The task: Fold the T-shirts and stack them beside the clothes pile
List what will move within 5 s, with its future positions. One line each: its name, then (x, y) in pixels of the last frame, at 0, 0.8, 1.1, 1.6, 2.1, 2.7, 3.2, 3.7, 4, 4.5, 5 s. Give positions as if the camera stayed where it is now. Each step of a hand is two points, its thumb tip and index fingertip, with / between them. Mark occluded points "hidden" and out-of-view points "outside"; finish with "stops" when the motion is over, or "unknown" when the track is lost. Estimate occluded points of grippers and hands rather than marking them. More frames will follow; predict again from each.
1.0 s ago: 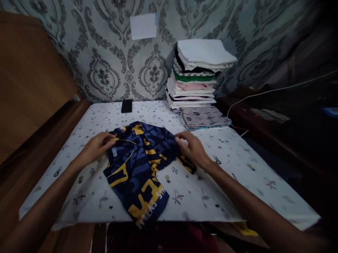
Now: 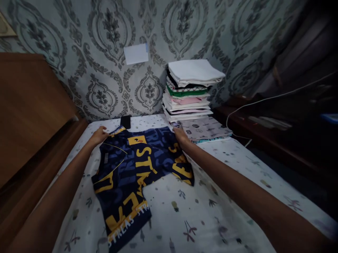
navy T-shirt with yellow letters: (142, 163) (142, 172) (143, 176) (144, 178) (145, 172) (145, 173) (144, 176) (144, 177) (143, 177) (143, 181) (138, 177)

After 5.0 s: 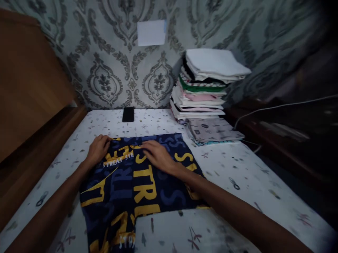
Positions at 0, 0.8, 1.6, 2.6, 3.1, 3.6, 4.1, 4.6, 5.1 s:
navy T-shirt with yellow letters: (142, 176) (145, 173) (146, 173) (146, 174) (146, 174) (147, 173) (146, 172) (146, 174) (147, 165)
left hand: (109, 142)/(111, 142) (110, 141)/(111, 142) (114, 146)/(114, 139) (84, 135)/(87, 131) (107, 164)/(108, 153) (85, 246)/(104, 225) outside/(107, 227) (95, 228)/(97, 228) (107, 161)/(104, 157)
right hand: (146, 151)/(141, 149) (183, 134)/(181, 135) (150, 150)/(149, 138) (170, 140)/(173, 130) (181, 156)/(179, 145) (221, 214)/(206, 199) (218, 205)/(207, 198) (214, 194)/(204, 189) (193, 165)/(192, 164)

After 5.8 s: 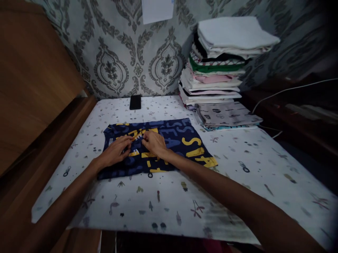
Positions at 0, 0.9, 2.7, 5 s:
left hand: (129, 149)/(128, 151) (135, 137)/(135, 139) (105, 144)/(106, 141) (107, 168)/(103, 170)
right hand: (144, 140)/(143, 139) (147, 143)/(142, 144) (140, 145)/(138, 136) (206, 150)/(203, 143)

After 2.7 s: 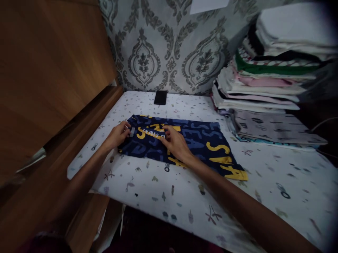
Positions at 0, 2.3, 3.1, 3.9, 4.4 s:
left hand: (130, 130)/(131, 128) (129, 151)/(124, 153) (119, 149)/(118, 152) (165, 137)/(160, 123) (164, 138)/(159, 125)
right hand: (162, 138)/(161, 129) (236, 160)/(233, 152) (211, 167)/(205, 152) (200, 161)/(196, 146) (201, 161)/(199, 145)

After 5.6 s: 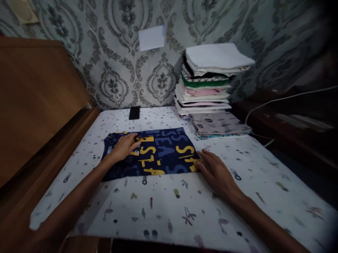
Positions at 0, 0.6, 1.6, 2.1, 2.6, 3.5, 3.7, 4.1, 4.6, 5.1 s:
navy T-shirt with yellow letters: (149, 153) (147, 155) (147, 153) (142, 151) (136, 153) stops
left hand: (139, 142)/(138, 135) (182, 128)/(184, 130) (181, 130)/(183, 128) (164, 124)/(163, 122) (149, 128)/(145, 126) (140, 133)/(140, 131) (139, 132)/(140, 131) (156, 146)/(150, 133) (158, 149)/(150, 136) (158, 150)/(151, 136)
right hand: (197, 160)/(196, 152) (201, 159)/(204, 161) (205, 162)/(206, 164) (182, 155)/(179, 149) (149, 164)/(144, 162) (142, 166)/(137, 165) (135, 170)/(136, 166) (161, 130)/(158, 130) (151, 133)/(155, 130) (156, 133)/(159, 128)

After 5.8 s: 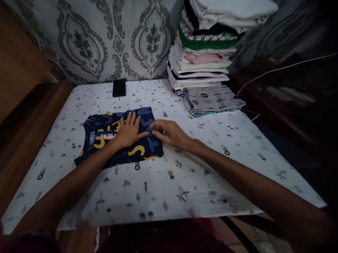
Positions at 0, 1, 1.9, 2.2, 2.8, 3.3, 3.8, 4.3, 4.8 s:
left hand: (149, 131)/(140, 116) (134, 160)/(133, 159) (135, 158)/(133, 156) (144, 132)/(138, 115) (123, 92)/(127, 93) (135, 101)/(138, 101) (144, 112)/(145, 110) (135, 109)/(135, 111) (133, 112)/(135, 113)
right hand: (153, 131)/(149, 128) (156, 173)/(162, 162) (164, 169)/(165, 166) (158, 155)/(159, 152) (160, 138)/(163, 139) (155, 135)/(157, 129) (161, 152)/(164, 158) (159, 145)/(163, 146) (152, 149)/(154, 150)

